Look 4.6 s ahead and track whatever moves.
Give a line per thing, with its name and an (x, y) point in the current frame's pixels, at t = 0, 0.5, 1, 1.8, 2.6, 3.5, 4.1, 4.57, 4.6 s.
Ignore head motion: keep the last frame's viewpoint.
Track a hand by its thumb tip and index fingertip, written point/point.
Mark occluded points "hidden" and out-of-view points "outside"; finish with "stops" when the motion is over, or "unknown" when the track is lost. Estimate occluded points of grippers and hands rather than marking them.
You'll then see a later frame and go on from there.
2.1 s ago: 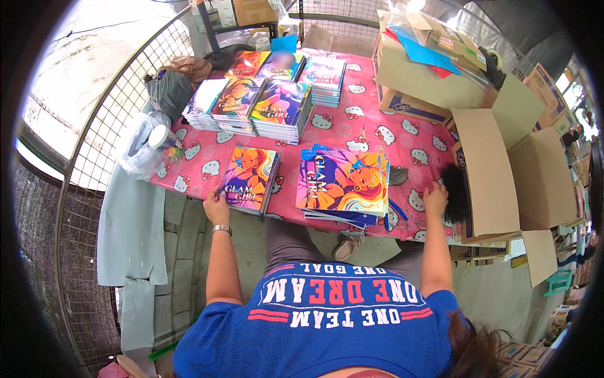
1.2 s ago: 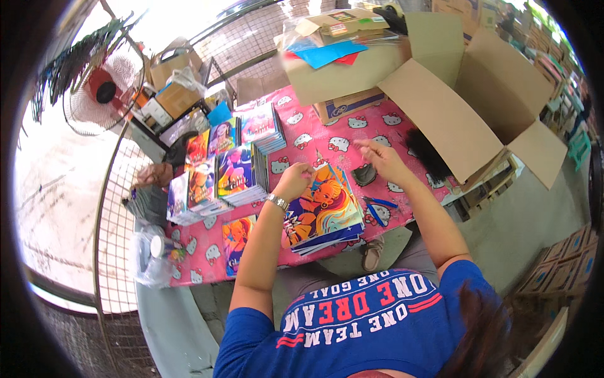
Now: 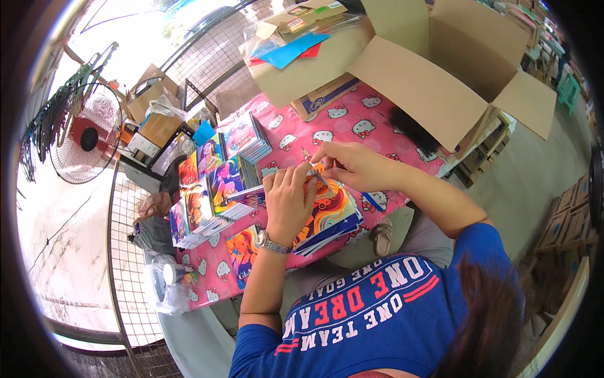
blue-handled pliers: (372, 200) (372, 200) (372, 200) (372, 200) (372, 200) (372, 200) (372, 200) (312, 204) (309, 205)
dark green rubber pad: hidden (348, 163) (328, 166) (315, 171) (293, 175) (272, 176) (360, 158) stops
Glam Girl notebook: (288, 194) (285, 190) (290, 196) (289, 199) (291, 193) (304, 194) (295, 170) (307, 167) (306, 168)
black spiral coil: (344, 172) (348, 176) (372, 180) (349, 188) (321, 180) (306, 175) (283, 156) (295, 156) (294, 157)
left hand: (313, 181)/(307, 169) (308, 190)/(300, 180) (319, 195)/(302, 188) (315, 198)/(294, 187) (297, 193)/(275, 185) (272, 193)/(262, 187) (261, 191)/(256, 184) (281, 194)/(274, 181) (281, 194)/(275, 181)
right hand: (325, 170)/(313, 158) (343, 164)/(348, 154) (336, 179)/(313, 182) (322, 177)/(300, 183) (298, 184)/(288, 180) (280, 182)/(271, 180) (360, 194)/(363, 168) (322, 218)/(310, 187) (317, 219)/(303, 190)

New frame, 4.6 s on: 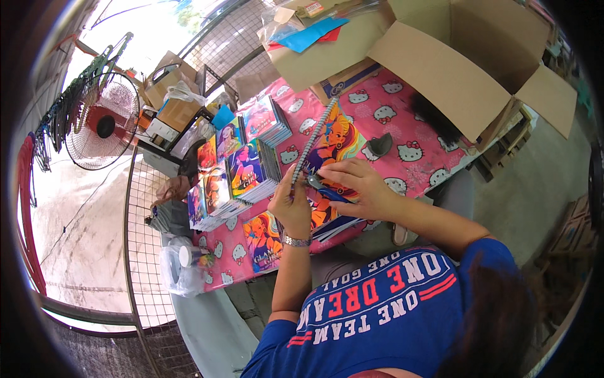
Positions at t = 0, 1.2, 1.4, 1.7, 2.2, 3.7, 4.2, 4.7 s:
blue-handled pliers: (327, 189) (393, 187) stops
Glam Girl notebook: (326, 151) (267, 238) (266, 240) (264, 241) (261, 234) stops
Glam Girl notebook: (324, 210) (324, 210) (324, 210) (324, 210) (332, 185) (344, 172) (335, 170) (327, 174)
black spiral coil: (313, 140) (285, 234) (283, 237) (280, 239) hidden hidden hidden hidden
left hand: (299, 177)/(293, 164) (266, 239)/(253, 225) (264, 241)/(251, 230) (257, 235)/(245, 226) (319, 164)/(318, 159) (333, 180)/(325, 176) (345, 173)/(340, 160) (338, 181)/(335, 171)
right hand: (335, 204)/(322, 173) (418, 131)/(419, 122) (427, 125)/(429, 118) (429, 116)/(426, 113) (401, 102)/(397, 93) (360, 174)/(353, 165) (358, 165)/(345, 144) (365, 146)/(373, 136)

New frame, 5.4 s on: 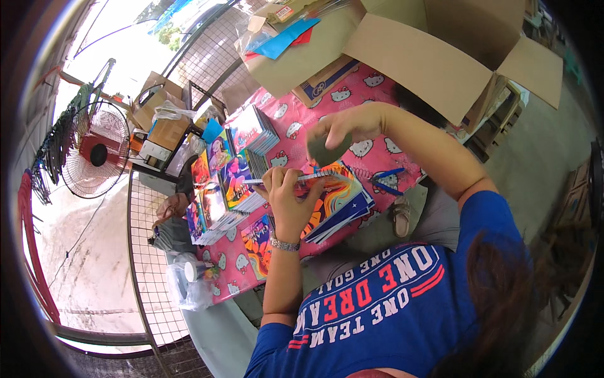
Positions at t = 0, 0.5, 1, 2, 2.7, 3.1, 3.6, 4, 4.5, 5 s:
blue-handled pliers: (383, 180) (383, 180) (383, 180) (383, 180) (383, 180) (377, 182) (285, 190) (279, 197) (370, 184) (382, 186)
dark green rubber pad: (327, 150) (315, 157) (308, 160) (282, 162) (311, 143) (365, 146) stops
Glam Girl notebook: (295, 184) (295, 180) (297, 181) (310, 179) (310, 175) (293, 153) (294, 148) (278, 164) (262, 246) (263, 247)
black spiral coil: (354, 172) (343, 169) (340, 161) (326, 164) (302, 159) (278, 139) (286, 144) (276, 150) (279, 240) (278, 242)
left hand: (318, 181)/(301, 175) (313, 180)/(299, 169) (308, 180)/(288, 173) (300, 179)/(279, 173) (275, 177)/(268, 173) (264, 177)/(262, 174) (275, 182)/(270, 175) (258, 194)/(252, 187) (247, 269)/(242, 266) (256, 272)/(252, 274)
right hand: (329, 158)/(315, 162) (322, 163)/(304, 166) (317, 170)/(309, 164) (289, 167)/(284, 169) (311, 152)/(311, 147) (380, 188)/(380, 163) (302, 203)/(290, 175) (304, 200)/(297, 179) (381, 186)/(380, 172) (406, 115)/(408, 105)

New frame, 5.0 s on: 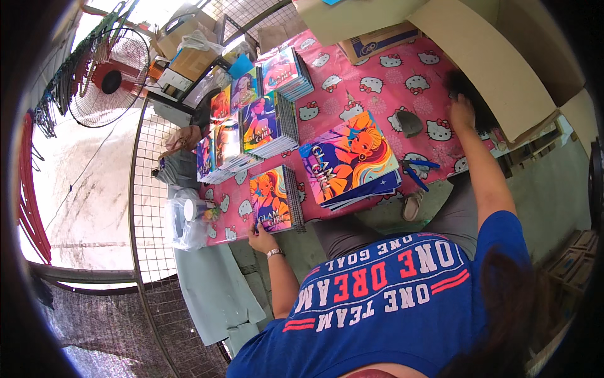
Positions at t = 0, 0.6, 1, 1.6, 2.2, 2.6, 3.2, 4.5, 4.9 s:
dark green rubber pad: (409, 123) (409, 123) (409, 123) hidden hidden (401, 125) (370, 134) (350, 127) (337, 120)
Glam Girl notebook: (347, 157) (347, 157) (347, 156) (331, 152) (327, 151) (328, 151) (326, 148) (329, 143) (336, 143)
black spiral coil: hidden hidden (390, 91) (389, 136) (388, 142) (412, 156) (395, 159) (377, 142) (368, 137)
left hand: (258, 223)/(253, 224) (308, 141)/(305, 130) (332, 121)/(329, 114) (346, 148)/(337, 139) (360, 148)/(355, 132) (342, 151)/(330, 144) (348, 154)/(334, 140) (344, 145)/(324, 130) (334, 145)/(313, 132)
right hand: (450, 106)/(455, 96) (421, 83)/(418, 72) (393, 101)/(384, 91) (380, 139)/(367, 133) (372, 139)/(358, 120) (410, 140)/(405, 129) (379, 143)/(354, 139) (352, 132)/(344, 127) (340, 128)/(325, 131)

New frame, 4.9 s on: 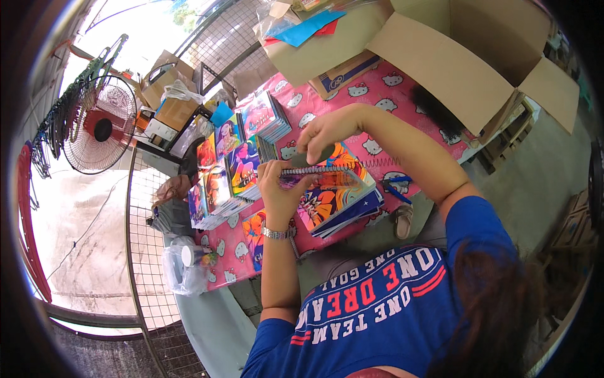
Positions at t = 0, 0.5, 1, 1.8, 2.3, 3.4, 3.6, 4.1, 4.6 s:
blue-handled pliers: (394, 186) (394, 186) (394, 186) (389, 189) (327, 192) (399, 183) stops
dark green rubber pad: (310, 157) (300, 158) (284, 158) (378, 139) stops
Glam Girl notebook: (315, 178) (313, 184) (313, 182) (314, 155) (324, 158) (265, 239) stops
Glam Girl notebook: (336, 200) (336, 200) (336, 200) (336, 200) (336, 200) (336, 200) (336, 200) (331, 188) (327, 177)
black spiral coil: (340, 167) (329, 172) (321, 170) (306, 136) (316, 139) (283, 235) (281, 234) hidden hidden
left hand: (312, 180)/(291, 171) (302, 181)/(281, 175) (288, 182)/(276, 176) (287, 175)/(281, 165) (304, 182)/(298, 168) (266, 239)/(248, 229) (265, 238)/(249, 229) (317, 165)/(317, 158) (313, 179)/(311, 171)
right hand: (312, 163)/(301, 169) (301, 167)/(296, 168) (284, 162)/(278, 168) (391, 195)/(391, 171) (333, 201)/(324, 175) (428, 115)/(431, 109) (427, 116)/(429, 109) (382, 104)/(379, 98) (352, 157)/(342, 151)

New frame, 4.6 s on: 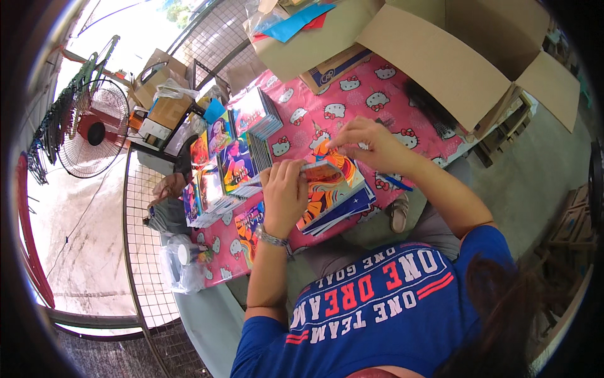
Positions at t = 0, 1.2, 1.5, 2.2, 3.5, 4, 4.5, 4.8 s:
dark green rubber pad: (372, 132) (372, 132) (364, 137) (328, 166) (297, 165) (290, 159) (285, 158) (280, 164)
Glam Girl notebook: (307, 176) (310, 181) (321, 183) (302, 190) (318, 180) (313, 184) (313, 182) (315, 176)
black spiral coil: (347, 150) (344, 173) (365, 171) (354, 177) (335, 173) (331, 173) (326, 172) (318, 166)
left hand: (304, 173)/(301, 165) (328, 181)/(321, 169) (328, 182)/(321, 173) (326, 187)/(307, 178) (301, 184)/(284, 176) (299, 183)/(279, 176) (280, 185)/(269, 177) (279, 181)/(269, 173)
right hand: (343, 151)/(332, 145) (335, 178)/(328, 159) (348, 121)/(349, 117) (339, 169)/(312, 168) (306, 168)/(293, 168) (293, 167)/(283, 167) (284, 161)/(275, 164) (284, 167)/(277, 169)

